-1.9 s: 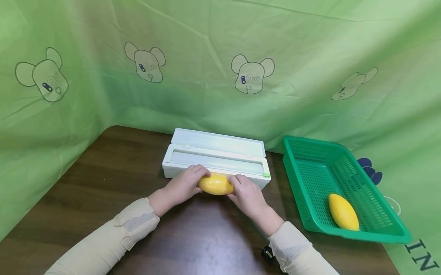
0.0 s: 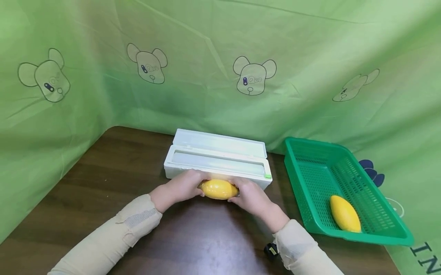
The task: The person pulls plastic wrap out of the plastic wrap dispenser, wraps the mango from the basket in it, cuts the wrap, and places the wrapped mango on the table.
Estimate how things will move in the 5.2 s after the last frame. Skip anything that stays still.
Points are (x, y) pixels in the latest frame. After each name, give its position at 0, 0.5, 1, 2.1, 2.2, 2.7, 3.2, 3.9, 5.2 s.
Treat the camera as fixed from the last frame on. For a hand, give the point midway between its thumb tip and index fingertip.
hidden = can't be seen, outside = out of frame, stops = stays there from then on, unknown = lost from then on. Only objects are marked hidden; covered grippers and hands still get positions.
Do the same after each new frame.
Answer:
yellow mango: (219, 189) (220, 188) (219, 185) (219, 178) (219, 179) (219, 183) (218, 185) (218, 187) (219, 190)
clear plastic wrap: (219, 186) (220, 185) (219, 183) (219, 176) (219, 177) (219, 181) (218, 183) (218, 185) (219, 188)
left hand: (211, 190) (214, 186) (212, 182) (214, 180) (214, 180) (213, 184) (212, 188) (212, 193) (212, 192)
right hand: (233, 192) (238, 189) (238, 189) (234, 183) (234, 184) (234, 188) (232, 191) stops

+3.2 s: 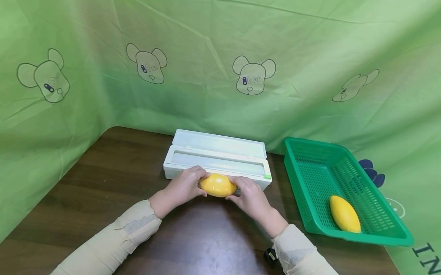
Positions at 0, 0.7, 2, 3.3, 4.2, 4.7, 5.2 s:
left hand: (211, 188) (211, 193) (211, 192) (212, 190) (209, 197) (211, 196) (212, 194)

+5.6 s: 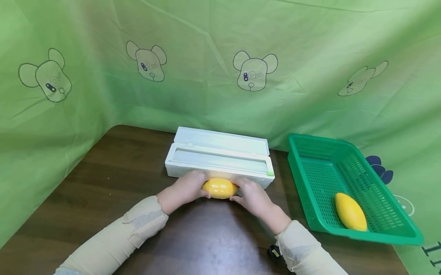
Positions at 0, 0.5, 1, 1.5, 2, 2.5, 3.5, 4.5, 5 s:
clear plastic wrap: (220, 186) (221, 190) (224, 195) (221, 198) (216, 205) stops
small green slide cutter: (269, 173) (269, 173) (269, 173) (269, 173) (269, 173) (271, 175) (266, 173) (220, 167) (192, 164)
left hand: (213, 194) (214, 193) (214, 193) (217, 188) (257, 162) (273, 178) (264, 175) (217, 168) (189, 164)
right hand: (236, 192) (245, 190) (274, 170) (270, 174) (271, 174) (270, 176) (273, 182) (273, 175) (273, 174)

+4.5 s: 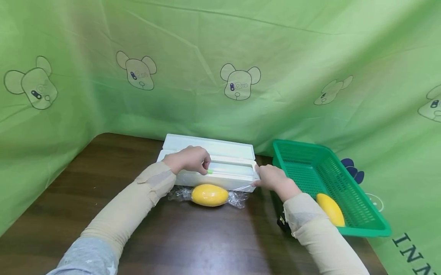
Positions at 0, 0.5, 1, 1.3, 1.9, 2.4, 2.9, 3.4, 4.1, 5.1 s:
clear plastic wrap: (210, 193) (210, 193) (210, 193) (210, 193) (202, 197) (211, 198) (212, 196) stops
small green slide cutter: (209, 172) (182, 169) (168, 168) (160, 167) stops
left hand: (207, 172) (179, 169) unknown
right hand: (259, 178) (260, 177) (259, 177) (259, 177) (259, 180) (241, 184) (234, 186) (233, 194) (230, 203) (224, 197)

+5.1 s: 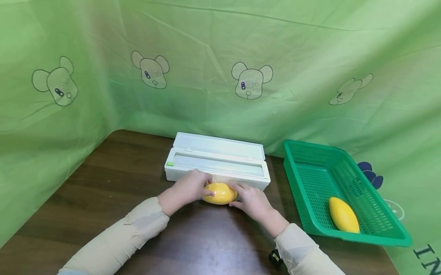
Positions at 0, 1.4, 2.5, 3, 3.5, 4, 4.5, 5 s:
yellow mango: (220, 193) (220, 194) (221, 193) (224, 187) (232, 189) (230, 186) (224, 188) (224, 193)
clear plastic wrap: (220, 192) (220, 193) (221, 191) (225, 186) (232, 187) (230, 184) (223, 186) (224, 192)
left hand: (217, 192) (206, 195) (217, 191) (219, 186) (225, 187) (225, 182) (224, 180) (226, 184)
right hand: (233, 196) (235, 197) (232, 196) (245, 184) (251, 173) (245, 172) (237, 174) (241, 182)

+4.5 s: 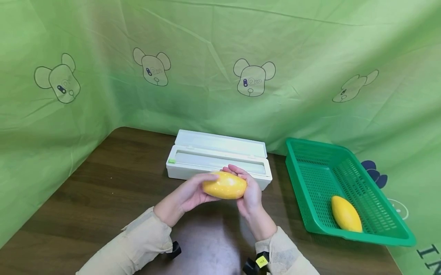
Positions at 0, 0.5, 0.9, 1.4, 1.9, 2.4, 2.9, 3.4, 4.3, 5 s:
yellow mango: (225, 186) (225, 191) (225, 194) (227, 197) (227, 199) (227, 199) (223, 198) (223, 194) (228, 189) (227, 195)
clear plastic wrap: (225, 184) (225, 190) (225, 193) (227, 196) (227, 197) (227, 197) (223, 197) (223, 192) (228, 188) (227, 193)
left hand: (225, 178) (227, 182) (230, 188) (229, 194) (231, 198) (232, 198) (228, 197) (228, 185) (232, 175) (230, 182)
right hand: (239, 172) (243, 181) (245, 187) (247, 190) (247, 192) (247, 193) (239, 180) (237, 178) (247, 178) (239, 179)

